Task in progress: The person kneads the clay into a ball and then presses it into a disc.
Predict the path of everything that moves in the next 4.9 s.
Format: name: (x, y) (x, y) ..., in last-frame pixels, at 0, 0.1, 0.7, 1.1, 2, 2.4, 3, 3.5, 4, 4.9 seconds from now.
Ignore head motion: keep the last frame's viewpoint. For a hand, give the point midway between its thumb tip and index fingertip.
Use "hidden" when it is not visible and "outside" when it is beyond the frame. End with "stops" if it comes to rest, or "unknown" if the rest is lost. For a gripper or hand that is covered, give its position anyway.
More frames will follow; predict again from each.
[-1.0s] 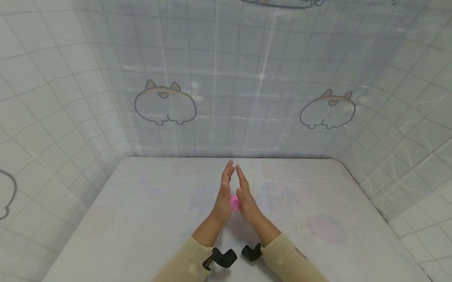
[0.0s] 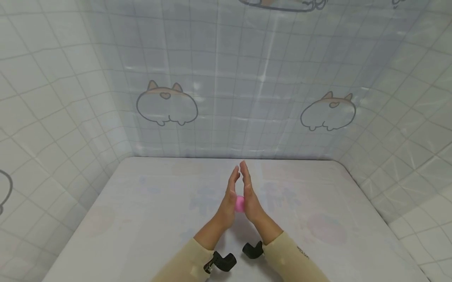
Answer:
left hand: (228, 178) (226, 176) (227, 174) (231, 178) (219, 171) (233, 179) (222, 170) (225, 171) (236, 180) (227, 171)
right hand: (240, 174) (238, 176) (236, 181) (244, 170) (235, 180) (244, 168) (234, 178) (240, 178) (249, 168) (239, 178)

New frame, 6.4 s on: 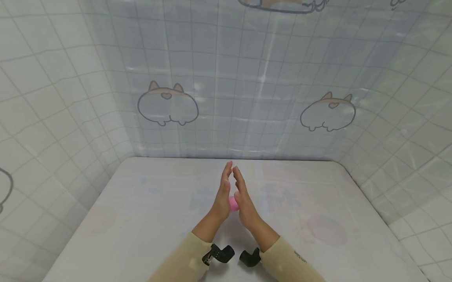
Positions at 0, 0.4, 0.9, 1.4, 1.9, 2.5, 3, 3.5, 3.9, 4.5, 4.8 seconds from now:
right hand: (230, 179) (239, 173) (234, 171) (227, 178) (240, 168) (226, 177) (236, 176) (233, 172) (224, 177) (232, 172) (227, 173)

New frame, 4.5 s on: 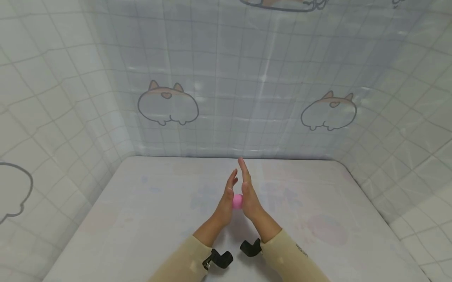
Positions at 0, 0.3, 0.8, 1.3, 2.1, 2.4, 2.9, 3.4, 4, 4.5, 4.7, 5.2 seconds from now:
left hand: (227, 178) (225, 174) (219, 170) (229, 178) (220, 171) (228, 176) (228, 177) (220, 170) (228, 178) (219, 172) (224, 175) (234, 183)
right hand: (236, 171) (231, 173) (229, 182) (239, 170) (230, 179) (237, 174) (234, 170) (233, 176) (240, 169) (228, 179) (235, 175) (243, 169)

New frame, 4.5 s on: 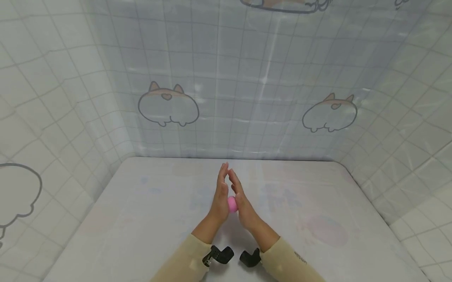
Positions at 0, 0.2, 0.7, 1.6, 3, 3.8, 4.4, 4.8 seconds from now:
pink clay ball: (232, 204) (236, 204) (243, 205) (233, 212) (240, 204) (234, 202) (238, 204) (232, 208)
left hand: (220, 174) (225, 177) (234, 185) (224, 183) (230, 182) (223, 173) (228, 179) (221, 176)
right hand: (228, 181) (235, 177) (244, 170) (235, 182) (242, 170) (235, 177) (234, 173) (229, 181)

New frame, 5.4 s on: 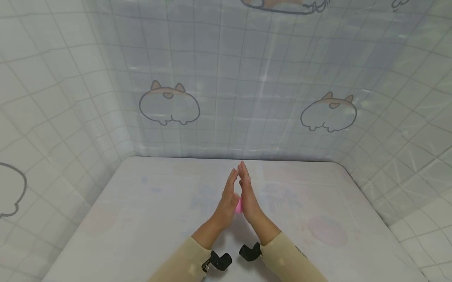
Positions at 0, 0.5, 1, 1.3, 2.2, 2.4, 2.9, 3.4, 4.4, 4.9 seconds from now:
pink clay ball: (238, 205) (228, 199) (234, 199) (236, 199) (233, 199) (237, 199) (233, 200) (235, 200) (228, 194) (230, 194)
left hand: (231, 182) (220, 170) (227, 175) (229, 176) (227, 173) (232, 177) (227, 173) (228, 171) (224, 167) (224, 170)
right hand: (238, 169) (224, 173) (238, 165) (237, 165) (235, 168) (241, 164) (230, 171) (234, 172) (225, 166) (231, 165)

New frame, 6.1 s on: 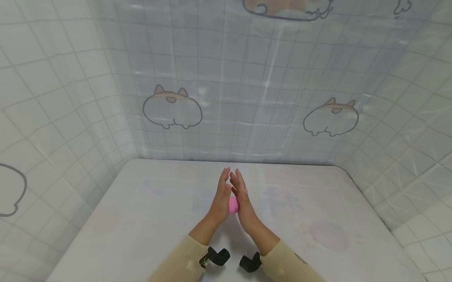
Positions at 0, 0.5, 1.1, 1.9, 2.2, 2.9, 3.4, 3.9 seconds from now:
pink clay ball: (233, 205) (244, 207) (235, 206) (240, 206) (233, 204) (243, 202) (237, 202) (240, 205)
left hand: (224, 177) (237, 187) (225, 176) (233, 184) (223, 177) (235, 187) (228, 176) (231, 180)
right hand: (234, 178) (248, 170) (230, 183) (237, 173) (228, 180) (248, 165) (234, 175) (241, 177)

